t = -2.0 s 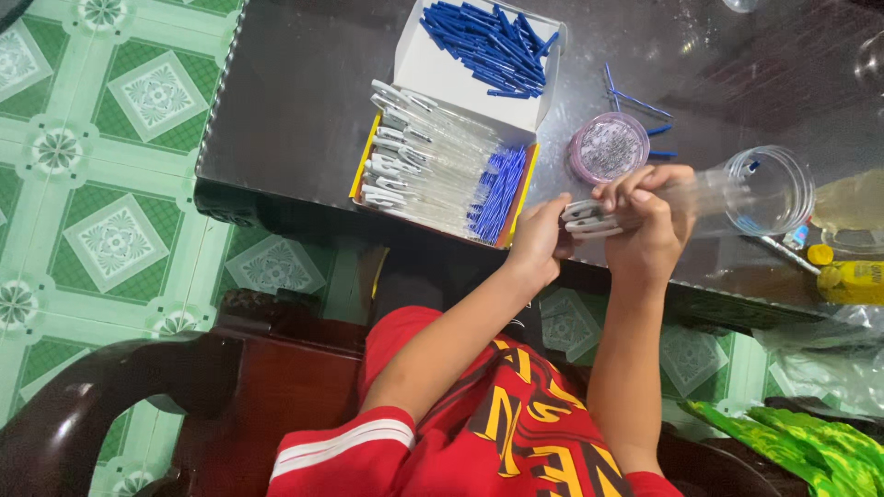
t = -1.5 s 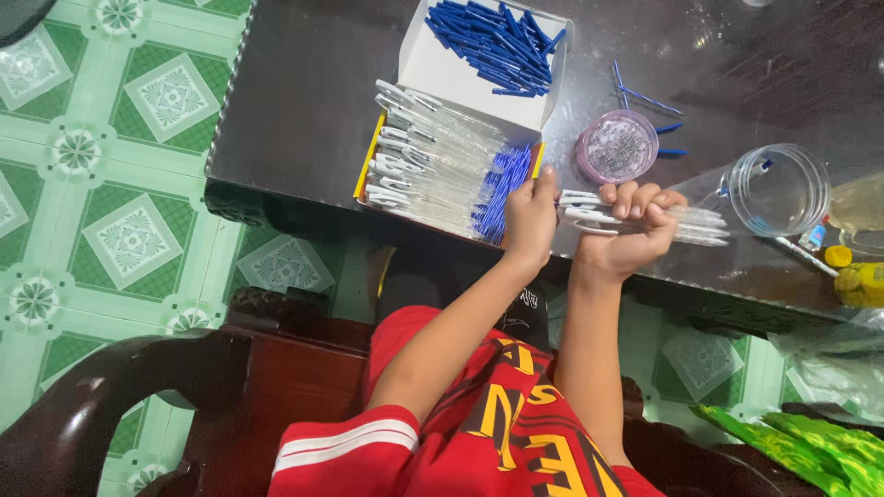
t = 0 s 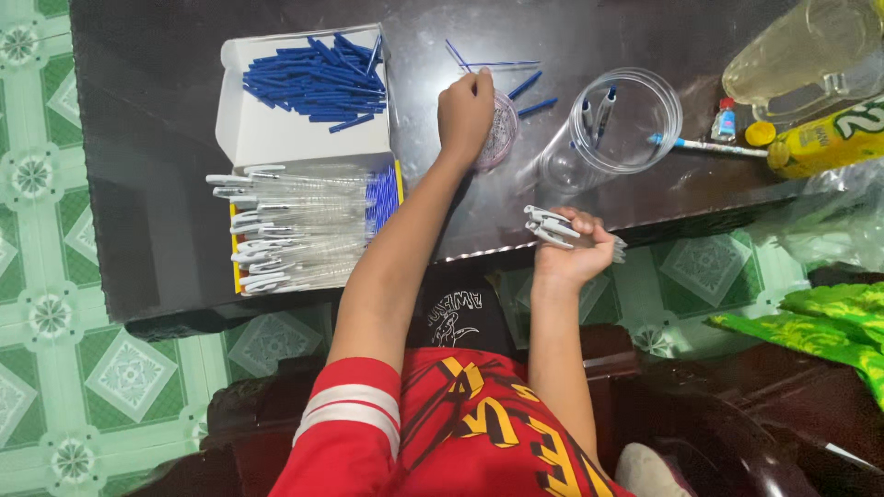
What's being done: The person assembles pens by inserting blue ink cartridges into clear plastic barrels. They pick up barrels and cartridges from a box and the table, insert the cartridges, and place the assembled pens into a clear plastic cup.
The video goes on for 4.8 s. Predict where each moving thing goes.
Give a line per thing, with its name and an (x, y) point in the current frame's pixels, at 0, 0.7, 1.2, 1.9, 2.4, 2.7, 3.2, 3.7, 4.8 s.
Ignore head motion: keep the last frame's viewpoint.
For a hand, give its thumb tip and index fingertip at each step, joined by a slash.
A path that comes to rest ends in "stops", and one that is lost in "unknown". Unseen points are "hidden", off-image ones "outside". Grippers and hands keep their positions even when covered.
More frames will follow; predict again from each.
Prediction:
bundle of clear pen barrels with white clips: (569, 232) (585, 235) (583, 246) (573, 236) (596, 246) (587, 243) (587, 251) (491, 253) (265, 197)
blue striped ink cartridge: hidden hidden (483, 263) (442, 222) (456, 121) (437, 120) (334, 219) hidden hidden
left hand: (483, 69)/(479, 107) (521, 231)/(533, 245) (465, 260)/(472, 250) (431, 225)/(438, 216) (441, 117)/(445, 118) (413, 121)/(430, 107) (320, 199)/(313, 199) (382, 187)/(359, 185) (243, 226)/(246, 207)
right hand: (593, 228)/(596, 232) (537, 238)/(553, 227) (610, 236)/(613, 233) (598, 226)/(596, 230) (618, 235)/(617, 242) (609, 232)/(605, 240) (610, 236)/(608, 242) (491, 239)/(498, 239) (300, 212)/(298, 179)

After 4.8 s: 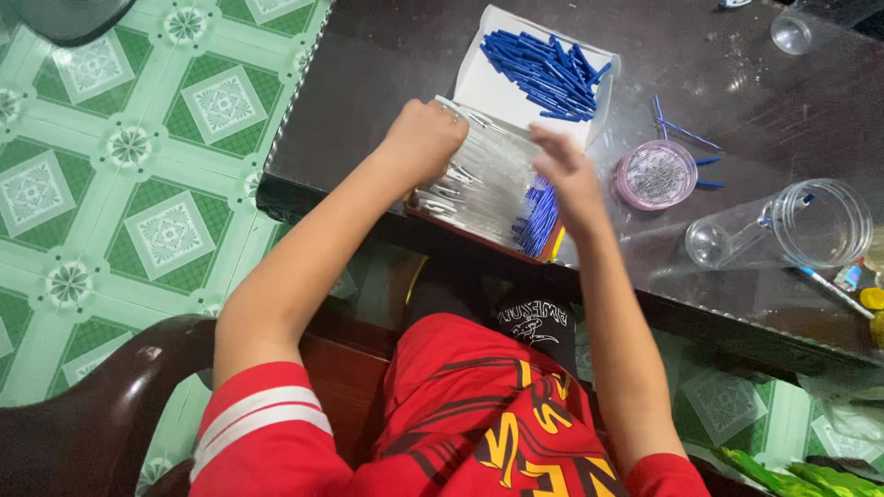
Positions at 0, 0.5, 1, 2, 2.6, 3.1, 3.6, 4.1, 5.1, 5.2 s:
clear plastic cup: (787, 228) (787, 228) (787, 228) (787, 228) (770, 250) (764, 242) (761, 237) (776, 246) (768, 232) (768, 232)
bunch of three clear and white pens: (767, 221) (767, 221) hidden hidden hidden (832, 226) (803, 222) (754, 255) (653, 323) (629, 313)
left hand: (437, 151)/(451, 137) (452, 174)/(468, 119) (468, 138)/(435, 115) (462, 141)/(426, 114) (740, 290)/(763, 207) (755, 285)/(745, 195) (751, 276)/(741, 197) (747, 294)/(752, 212) (600, 314)/(606, 337) (579, 304)/(584, 319)
right hand: (529, 159)/(531, 135) (468, 192)/(494, 154) (458, 192)/(494, 147) (824, 244)/(818, 226) (723, 260)/(717, 241) (802, 215)/(810, 224) (789, 246)/(806, 238) (714, 249)/(727, 237) (661, 305)/(680, 302) (620, 295)/(635, 286)

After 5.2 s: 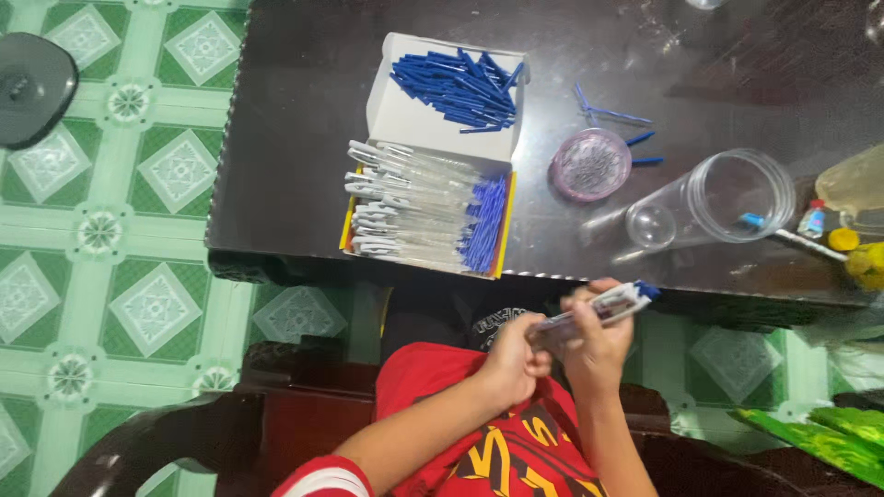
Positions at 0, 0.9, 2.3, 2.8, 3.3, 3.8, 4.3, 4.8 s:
bunch of three clear and white pens: (591, 313) (514, 330) (475, 312) (486, 313) (533, 262) (522, 256) (502, 284) (512, 243)
dark blue pen plunger: hidden hidden (430, 291) (428, 236) (425, 174) hidden hidden hidden
left hand: (542, 313)/(550, 328) (491, 320)/(491, 315) (422, 271)/(422, 295) (442, 319)/(427, 316) (406, 171)/(407, 189) (505, 219)/(509, 206) (480, 258)/(469, 264) (464, 187)/(463, 215)
right hand: (572, 302)/(588, 288) (505, 342)/(509, 366) (473, 302)/(465, 296) (474, 325)/(475, 321) (520, 259)/(525, 247) (506, 268)/(506, 276) (499, 287)/(500, 272) (520, 240)/(516, 218)

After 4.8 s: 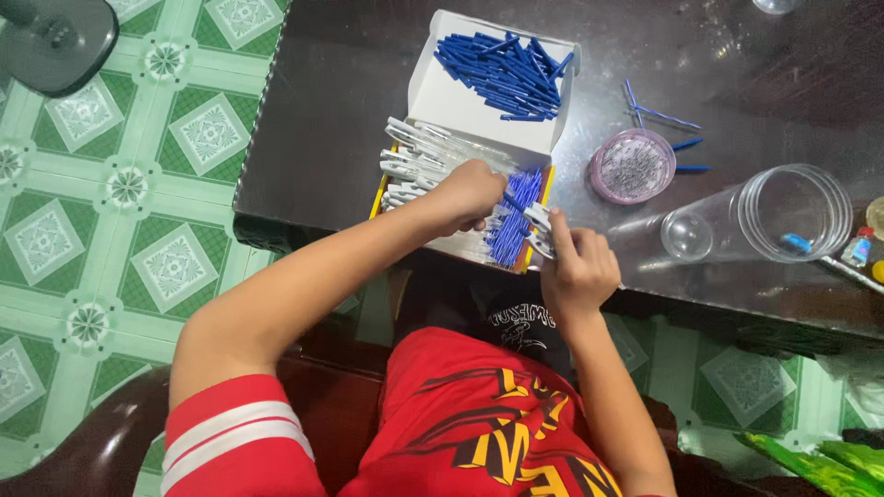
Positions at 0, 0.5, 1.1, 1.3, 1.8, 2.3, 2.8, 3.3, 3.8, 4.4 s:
bunch of three clear and white pens: (547, 237) (543, 250) (577, 247) (577, 244) (541, 295) (528, 354) (542, 358) (569, 301) (558, 381) (571, 427)
dark blue pen plunger: (512, 203) (503, 170) (492, 129) (482, 110) hidden hidden hidden hidden hidden hidden
left hand: (503, 176)/(499, 205) (506, 227)/(510, 215) (482, 137)/(482, 129) (481, 137)/(484, 104) (545, 284)/(532, 267) (529, 336)/(516, 320) (567, 348)/(540, 325) (571, 279)/(541, 291) (549, 353)/(529, 335) (543, 382)/(532, 379)
right hand: (556, 235)/(555, 212) (530, 258)/(530, 248) (573, 248)/(581, 227) (568, 249)/(577, 227) (542, 299)/(546, 313) (536, 348)/(543, 368) (555, 353)/(561, 365) (565, 312)/(585, 276) (570, 363)/(541, 379) (575, 394)/(543, 420)

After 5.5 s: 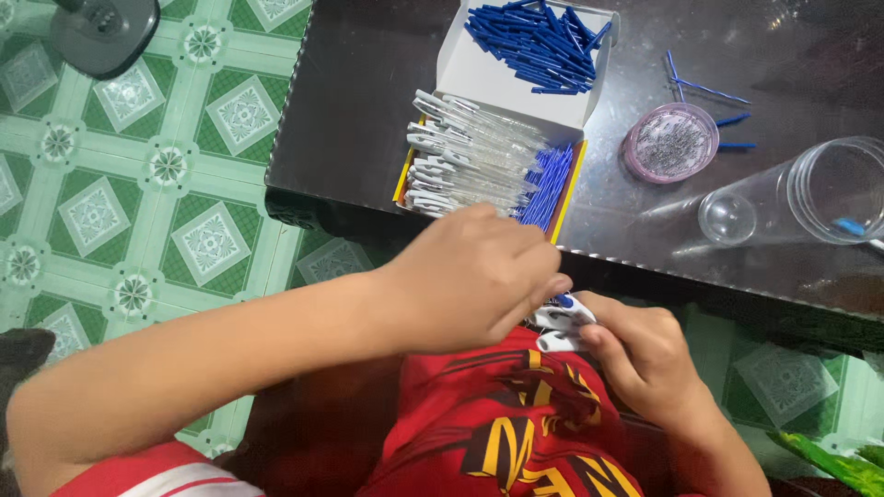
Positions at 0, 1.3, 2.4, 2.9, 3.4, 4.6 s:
bunch of three clear and white pens: (566, 323) (593, 224) (615, 246) (588, 224) (598, 251) (587, 254)
dark blue pen plunger: (564, 300) (521, 76) hidden hidden hidden hidden
left hand: (557, 292)/(541, 293) (525, 82)/(524, 74) (600, 193)/(601, 222) (659, 152)/(619, 152) (689, 145)/(672, 147) (821, 90)/(695, 86)
right hand: (588, 332)/(563, 310) (609, 226)/(592, 217) (627, 269)/(643, 269) (569, 239)/(564, 240) (571, 256)/(577, 262) (568, 263)/(559, 268)

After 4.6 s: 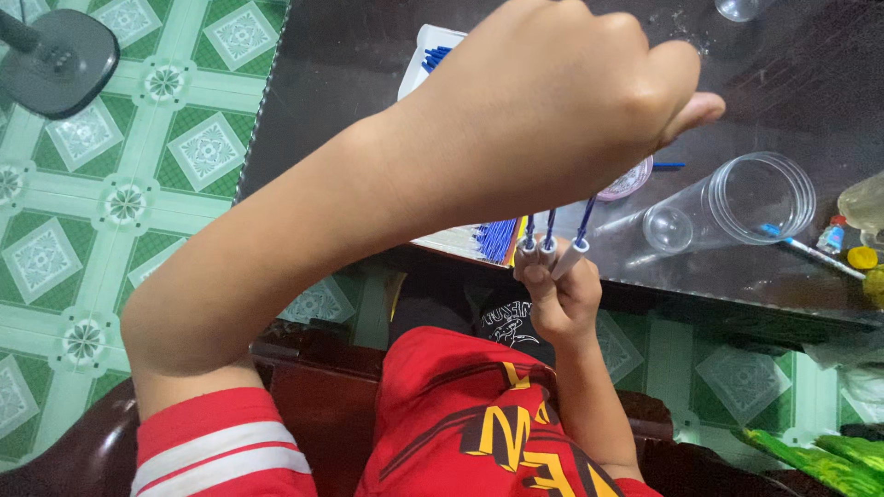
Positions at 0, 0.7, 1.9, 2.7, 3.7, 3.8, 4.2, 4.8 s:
bunch of three clear and white pens: (550, 257) (554, 268) (535, 290) (533, 279) (527, 282) (525, 282) (530, 282) hidden
bunch of three blue ink cartridges: (552, 222) hidden hidden hidden (543, 256) (528, 249) (534, 244) hidden
left hand: (709, 103)/(617, 103) (696, 159)/(602, 161) (674, 208)/(598, 201) (656, 179)/(567, 171) (631, 182)/(554, 173) (627, 174)/(550, 166) (635, 150)/(542, 149) (689, 215)/(589, 218)
right hand: (533, 266)/(526, 272) (532, 273)/(534, 289) (507, 286)/(525, 308) (496, 284)/(498, 304) (498, 286)/(503, 292) (497, 286)/(505, 296) (502, 291)/(496, 282) (517, 318)/(518, 308)

